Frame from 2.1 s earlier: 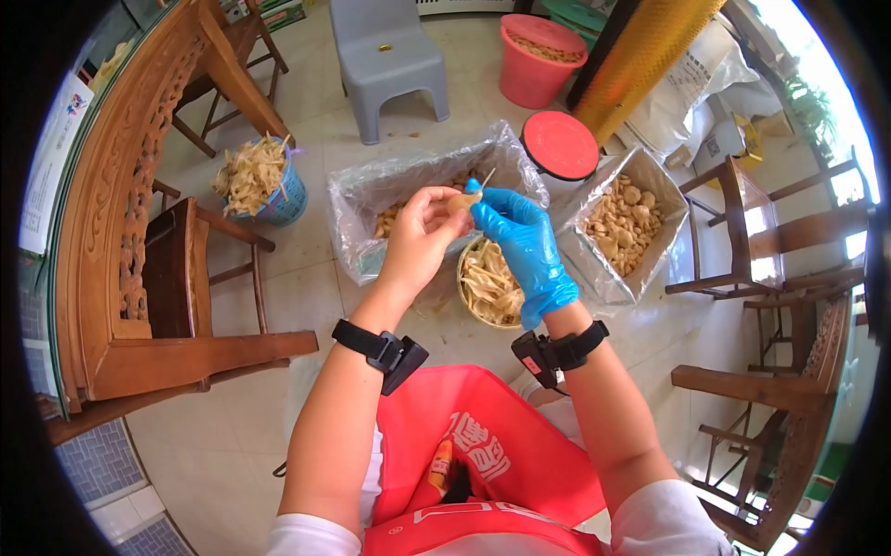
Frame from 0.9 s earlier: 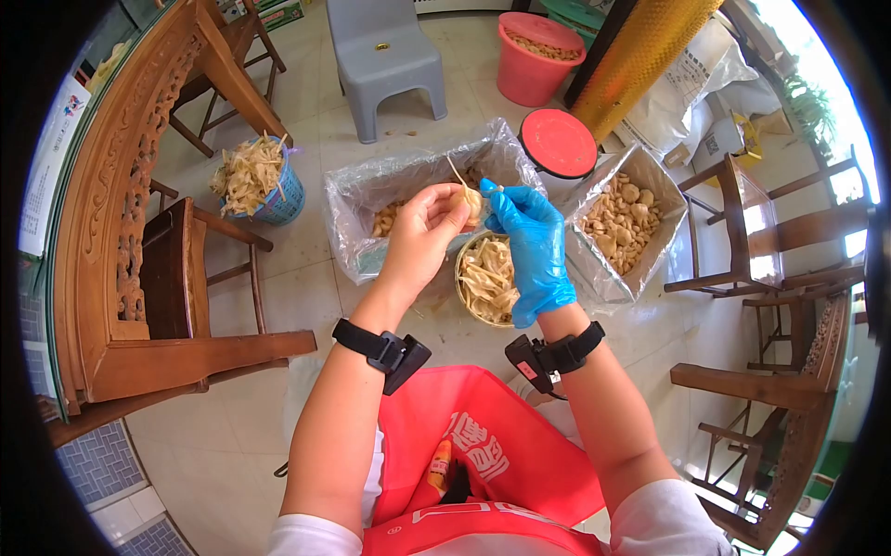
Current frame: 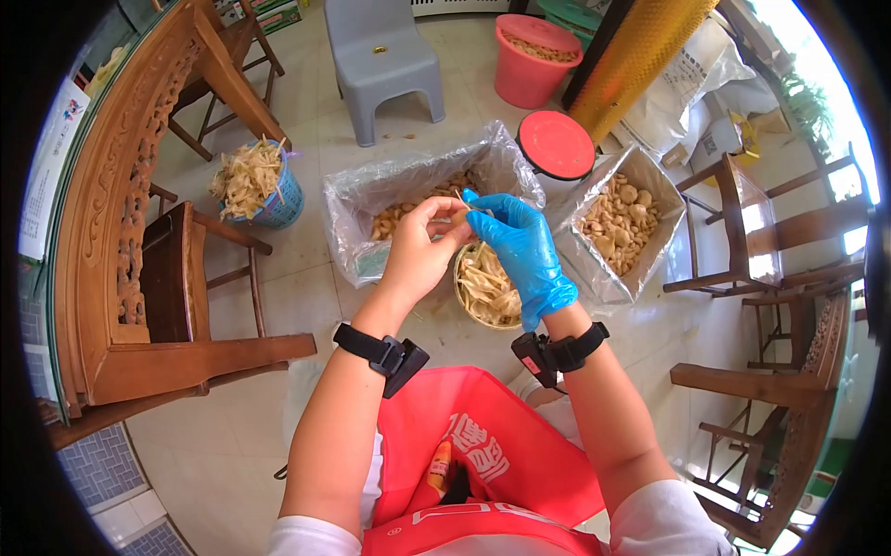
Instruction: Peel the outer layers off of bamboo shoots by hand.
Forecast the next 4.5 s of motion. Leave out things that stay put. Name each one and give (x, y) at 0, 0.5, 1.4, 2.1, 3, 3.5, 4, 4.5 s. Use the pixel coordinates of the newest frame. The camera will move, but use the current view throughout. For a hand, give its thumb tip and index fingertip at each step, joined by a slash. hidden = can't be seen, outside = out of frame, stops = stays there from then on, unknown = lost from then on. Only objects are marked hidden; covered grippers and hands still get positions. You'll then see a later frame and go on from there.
small tan garlic-like bulb with thin stem: (462, 217) (470, 224) (480, 220) (469, 210) (445, 207) (473, 206) (470, 214) (465, 215)
left hand: (468, 222)/(469, 207) (481, 235)/(478, 219) (490, 228)/(483, 210) (462, 203)/(468, 192) (435, 199)/(438, 190) (478, 214)/(474, 205) (462, 209)/(466, 205) (457, 210)/(462, 207)
right hand: (476, 214)/(470, 206) (485, 220)/(485, 223) (502, 204)/(496, 218) (496, 205)/(494, 191) (516, 194)/(504, 186) (491, 207)/(488, 196) (495, 211)/(492, 201) (509, 204)/(505, 190)

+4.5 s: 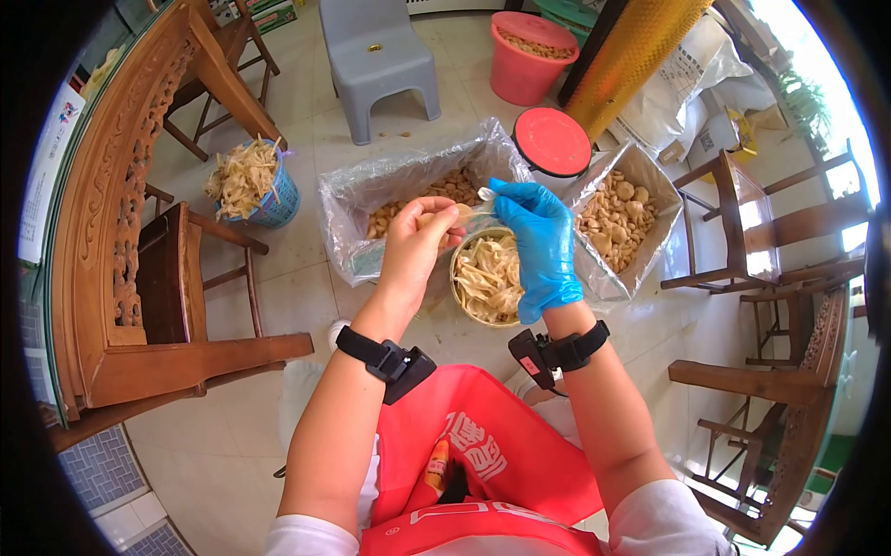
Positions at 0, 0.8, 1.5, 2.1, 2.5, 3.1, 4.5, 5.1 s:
small tan garlic-like bulb with thin stem: (461, 213) (434, 198) (450, 233) (461, 223) (447, 235) (460, 225) (390, 211) (395, 207)
left hand: (452, 208)/(458, 205) (431, 200)/(428, 193) (469, 233)/(462, 219) (469, 227)/(462, 214) (478, 238)/(467, 224) (476, 232)/(464, 221) (400, 233)/(386, 229) (399, 207)/(384, 190)
right hand: (504, 202)/(500, 187) (515, 230)/(511, 221) (474, 224)/(475, 226) (486, 207)/(480, 213) (480, 220)/(479, 221) (482, 215)/(479, 219) (492, 246)/(496, 242) (466, 204)/(462, 185)

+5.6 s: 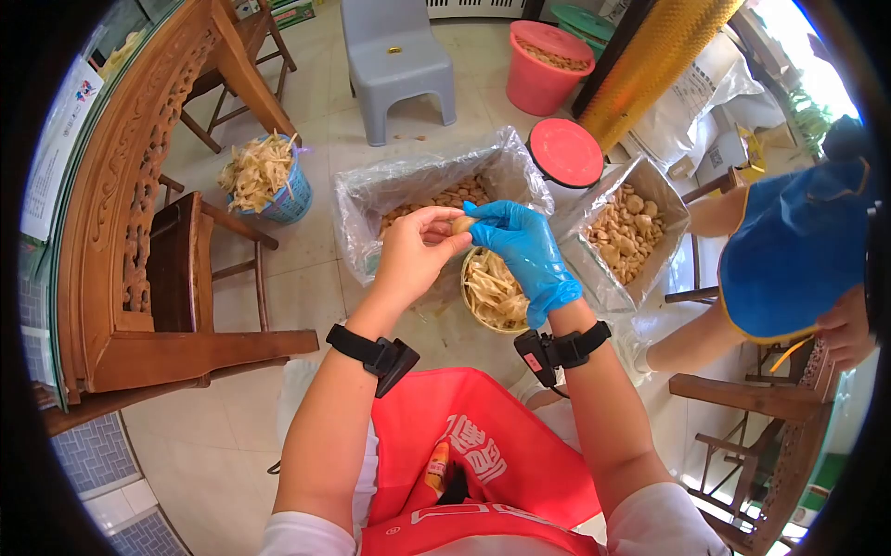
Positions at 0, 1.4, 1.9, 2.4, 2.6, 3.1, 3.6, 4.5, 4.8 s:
small tan garlic-like bulb with thin stem: (462, 224) (470, 217) (426, 192) (444, 207) (462, 214) (464, 223) (477, 230) (492, 230) (502, 233)
left hand: (466, 241)/(460, 216) (473, 224)/(477, 213) (422, 195)/(432, 190) (436, 207)/(445, 201) (456, 216)/(464, 209) (469, 232)/(464, 223) (473, 238)/(469, 226) (483, 242)/(483, 212) (496, 243)/(497, 227)
right hand: (476, 229)/(471, 217) (486, 212)/(491, 201) (507, 209)/(515, 200) (475, 209)/(470, 190) (471, 218)/(467, 200) (477, 218)/(469, 208) (483, 216)/(472, 215) (493, 205)/(486, 220) (504, 203)/(497, 226)

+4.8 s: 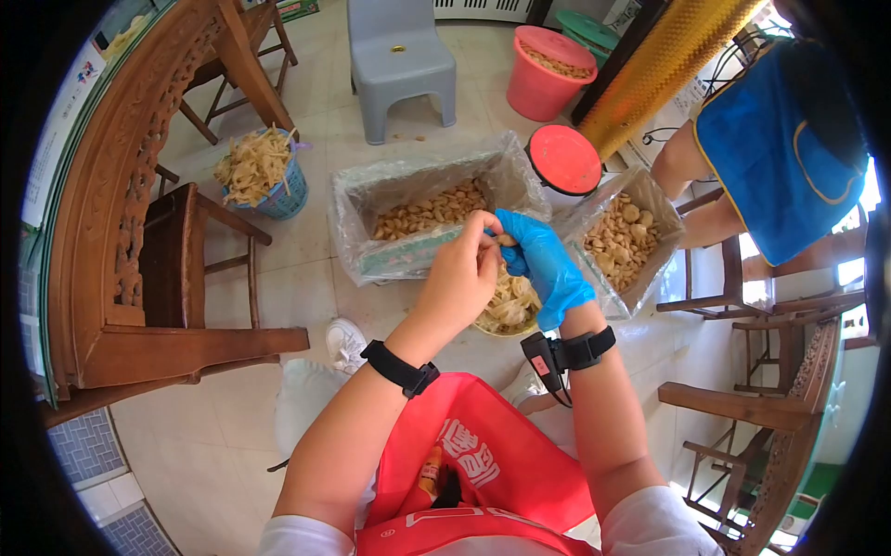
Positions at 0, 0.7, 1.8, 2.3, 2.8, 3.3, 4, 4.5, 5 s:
left hand: (497, 250)/(498, 233) (495, 247)/(496, 234) (512, 242)/(512, 218) (496, 244)/(494, 221) (491, 243)/(488, 227) (485, 248)/(486, 231) (482, 230)/(479, 232) (407, 235)/(402, 224) (423, 249)/(405, 232)
right hand: (506, 210)/(498, 231) (519, 253)/(513, 249) (525, 231)/(512, 223) (506, 229)/(495, 217) (503, 232)/(494, 232) (497, 243)/(496, 241) (494, 235)/(484, 234) (504, 272)/(503, 264) (495, 232)/(493, 221)

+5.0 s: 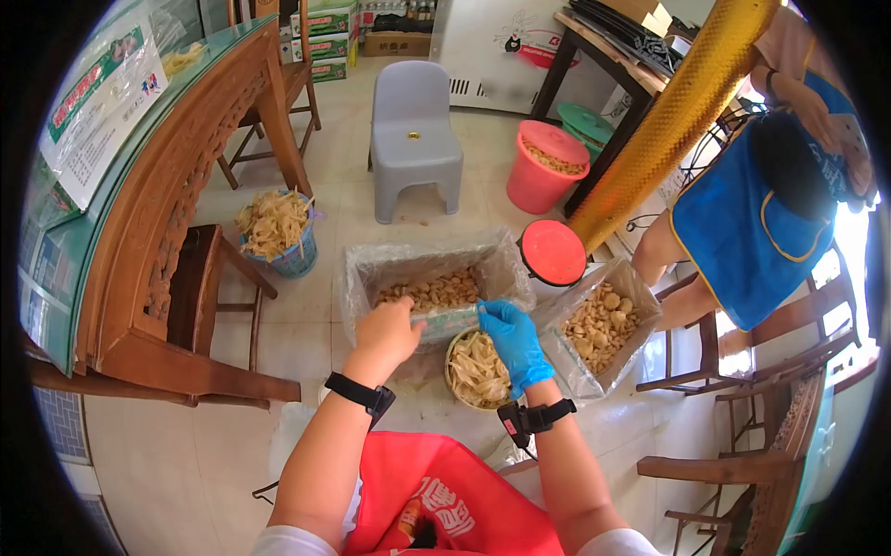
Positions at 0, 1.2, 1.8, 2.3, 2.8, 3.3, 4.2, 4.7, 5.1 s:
left hand: (423, 325)/(409, 309) (412, 372)/(404, 346) unknown
right hand: (485, 316)/(483, 306) outside (445, 407)/(471, 370) (480, 404)/(485, 379) (526, 430)/(528, 399) (528, 379)/(583, 327) (462, 288)/(473, 287) (468, 303)/(472, 293) (463, 296)/(468, 286)

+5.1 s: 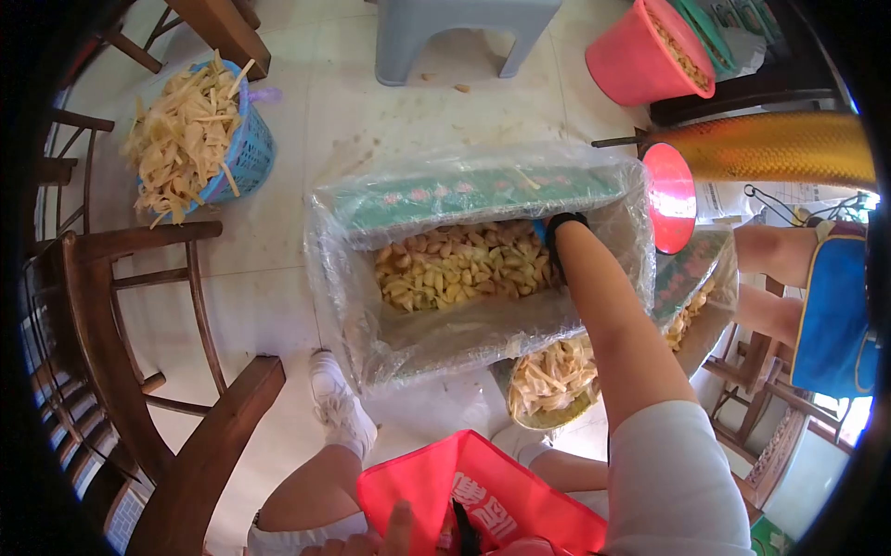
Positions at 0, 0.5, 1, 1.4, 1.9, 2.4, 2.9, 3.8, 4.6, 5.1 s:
round tan garlic-like bulb: hidden hidden hidden hidden hidden hidden (476, 274) (545, 267) (582, 287) hidden
left hand: outside/(378, 493) outside/(390, 508) outside/(424, 535) outside/(420, 537) outside/(426, 537) outside outside outside outside outside
right hand: (525, 233)/(529, 209) (494, 236)/(499, 208) (447, 320)/(429, 292) (437, 286)/(413, 253) (450, 300)/(431, 260) (454, 283)/(449, 249) (495, 272)/(515, 255) (524, 286)/(511, 274) (556, 258)/(567, 267) (585, 256)/(594, 253)

